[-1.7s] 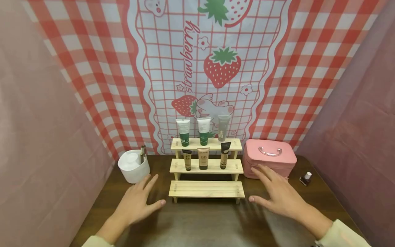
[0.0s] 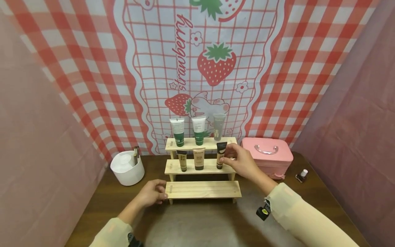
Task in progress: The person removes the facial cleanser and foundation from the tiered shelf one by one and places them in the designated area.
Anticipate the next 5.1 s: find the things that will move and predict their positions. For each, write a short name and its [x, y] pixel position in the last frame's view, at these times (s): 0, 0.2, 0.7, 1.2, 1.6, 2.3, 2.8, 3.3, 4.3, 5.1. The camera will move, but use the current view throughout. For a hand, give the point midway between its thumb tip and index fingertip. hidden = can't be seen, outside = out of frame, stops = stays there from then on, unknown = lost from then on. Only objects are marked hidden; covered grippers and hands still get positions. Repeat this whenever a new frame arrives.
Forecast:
black and beige foundation tube: [220, 155] [221, 156] [234, 163] [257, 193] [253, 197] [251, 200] [249, 204] stops
peach BB cream tube: [199, 158] [199, 158] [199, 158] [199, 158] [199, 158] [199, 158] [199, 158] [199, 158] [203, 160] [258, 179]
right hand: [221, 156] [221, 155] [234, 161] [255, 186] [250, 190] [249, 192] [238, 173] [207, 160] [205, 158] [260, 177]

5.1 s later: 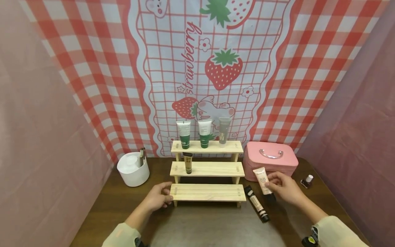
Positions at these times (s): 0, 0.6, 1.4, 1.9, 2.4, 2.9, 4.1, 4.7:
peach BB cream tube: [264, 181] [266, 198] [270, 200] stops
small gold foundation tube: [188, 163] [188, 163] [188, 163] [188, 163] [188, 163] [187, 163] [249, 171] [279, 192]
right hand: [265, 181] [267, 195] [263, 185] [219, 163] [194, 161] [188, 163] [248, 168] [278, 190]

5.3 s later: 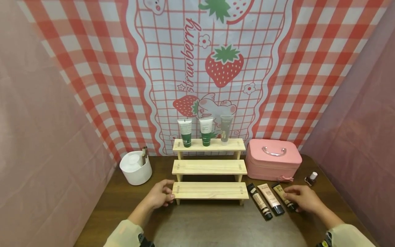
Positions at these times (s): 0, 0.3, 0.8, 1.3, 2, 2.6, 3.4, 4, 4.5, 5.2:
translucent grey cleanser tube: [226, 128] [226, 128] [226, 128] [226, 128] [226, 128] [225, 127] [246, 147] [264, 216] [264, 233] [266, 235]
right hand: [282, 193] [283, 194] [280, 187] [254, 151] [230, 127] [226, 130] [246, 148] [263, 213] [263, 229] [266, 230]

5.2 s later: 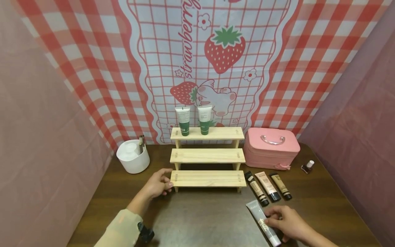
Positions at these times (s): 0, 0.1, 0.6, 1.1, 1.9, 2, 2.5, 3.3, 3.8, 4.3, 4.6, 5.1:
white and green cleanser tube: [204, 120] [204, 120] [204, 120] [204, 120] [205, 120] [204, 120] [207, 121] [253, 159] [280, 201] [283, 222] [284, 225] [286, 225]
right hand: [263, 219] [263, 217] [243, 166] [217, 130] [206, 121] [206, 121] [208, 123] [255, 160] [282, 200] [287, 224] [289, 228] [291, 226]

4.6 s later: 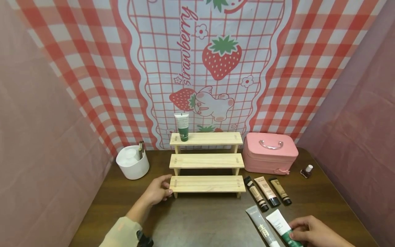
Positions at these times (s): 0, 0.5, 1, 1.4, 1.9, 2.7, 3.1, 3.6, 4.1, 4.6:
white and green cleanser tube: [182, 127] [182, 127] [182, 127] [182, 127] [182, 127] [182, 127] [182, 127] [197, 130] [250, 153] [287, 195]
right hand: [289, 233] [291, 231] [277, 204] [232, 159] [195, 131] [184, 126] [185, 127] [199, 130] [251, 152] [289, 191]

